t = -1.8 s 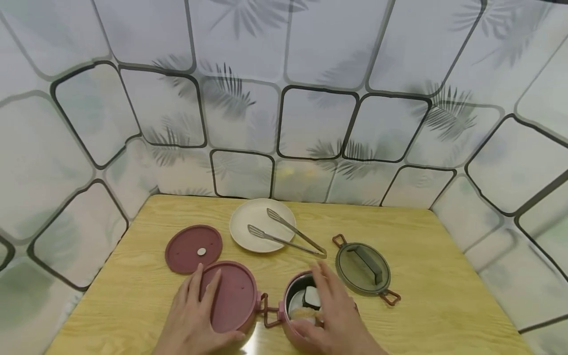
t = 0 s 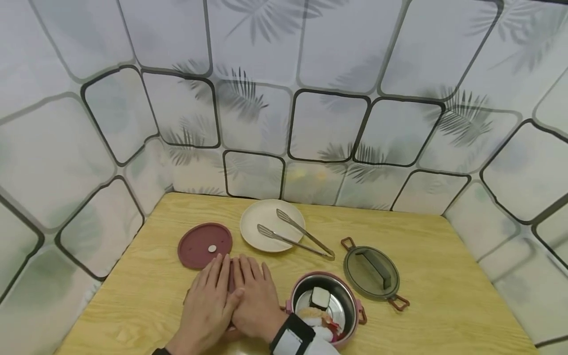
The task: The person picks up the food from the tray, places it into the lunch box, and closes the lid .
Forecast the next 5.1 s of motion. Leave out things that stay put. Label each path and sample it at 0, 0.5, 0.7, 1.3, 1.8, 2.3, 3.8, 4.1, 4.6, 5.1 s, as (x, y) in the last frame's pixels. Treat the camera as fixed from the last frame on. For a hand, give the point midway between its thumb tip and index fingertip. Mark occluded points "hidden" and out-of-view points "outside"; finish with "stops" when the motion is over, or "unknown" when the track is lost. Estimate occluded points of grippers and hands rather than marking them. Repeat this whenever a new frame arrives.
maroon inner lid with white valve: (232, 281) (231, 279) (238, 283) (239, 286) (235, 296) (235, 290) hidden hidden hidden hidden
left hand: (237, 273) (236, 275) (239, 274) (237, 276) (236, 295) (238, 295) (248, 274) (248, 274) (243, 271) (236, 266)

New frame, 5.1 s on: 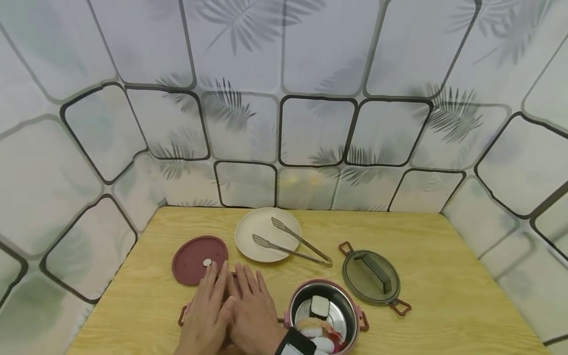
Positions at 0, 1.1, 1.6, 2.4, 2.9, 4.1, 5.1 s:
maroon inner lid with white valve: (199, 259) (205, 256) (202, 256) (197, 248) (248, 269) (322, 313) (320, 314)
left hand: (230, 279) (201, 259) (201, 259) (194, 251) (246, 272) (324, 314) (321, 320)

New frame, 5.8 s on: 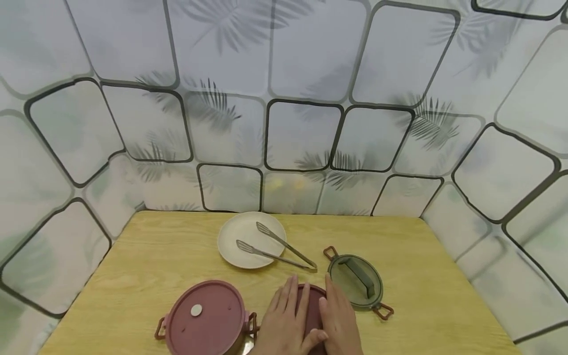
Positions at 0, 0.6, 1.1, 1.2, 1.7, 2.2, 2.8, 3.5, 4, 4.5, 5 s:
maroon inner lid with white valve: (313, 314) (316, 317) (307, 302) (307, 302) (306, 303) hidden hidden (306, 312) (308, 318) stops
left hand: (315, 305) (313, 300) (308, 294) (309, 295) (309, 296) (310, 301) (315, 305) (316, 321) (316, 318) (318, 319) (295, 319)
right hand: (323, 285) (330, 287) (307, 296) (307, 297) (304, 299) (301, 303) (307, 297) (312, 296) (311, 297) (309, 297) (324, 317)

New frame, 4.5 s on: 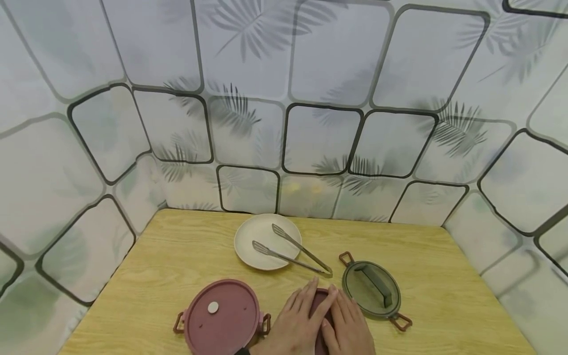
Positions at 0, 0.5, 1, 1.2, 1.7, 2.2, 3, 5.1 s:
maroon inner lid with white valve: (323, 323) (324, 324) (324, 325) (324, 319) (291, 293) (245, 288) (229, 302) (266, 304)
pink steel-lined lunch box tier with food: hidden (322, 338) (323, 338) (322, 334) (290, 314) (244, 314) (229, 321) (265, 329)
pink lunch box tier with side clasps: (224, 329) (224, 329) (224, 329) (224, 329) (224, 329) (224, 329) (225, 348) outside
left hand: (333, 324) (309, 322) (305, 329) (303, 324) (265, 299) (217, 298) (203, 310) (246, 322)
right hand: (324, 302) (339, 323) (349, 329) (350, 324) (316, 304) (269, 297) (255, 307) (297, 312)

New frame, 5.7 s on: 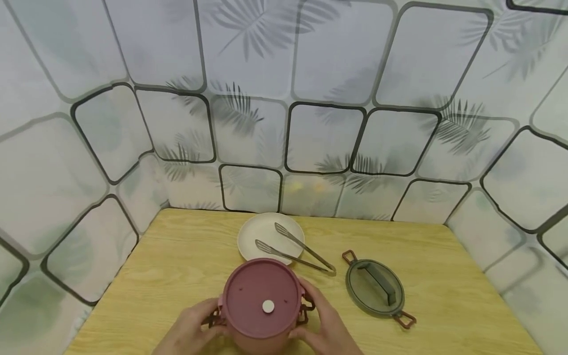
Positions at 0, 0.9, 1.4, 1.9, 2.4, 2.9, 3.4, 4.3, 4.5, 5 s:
pink lunch box tier with side clasps: (261, 349) (264, 350) (265, 349) (265, 352) outside outside outside hidden hidden outside
left hand: (232, 316) (230, 305) (231, 299) (240, 270) (238, 273) (232, 272) (231, 272) (233, 277) (232, 280) (235, 281)
right hand: (293, 305) (298, 307) (299, 303) (292, 276) (293, 277) (292, 278) (292, 278) (294, 280) stops

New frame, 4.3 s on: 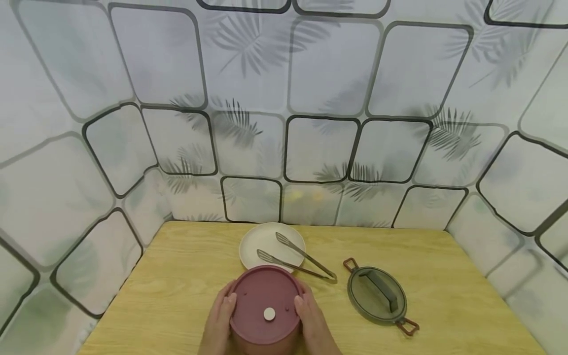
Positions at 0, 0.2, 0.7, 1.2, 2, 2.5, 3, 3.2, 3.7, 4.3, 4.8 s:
right hand: (295, 286) (296, 290) (294, 289) (296, 282) (295, 283) (296, 283) (300, 285) (300, 285) (367, 276) (375, 298) (376, 298)

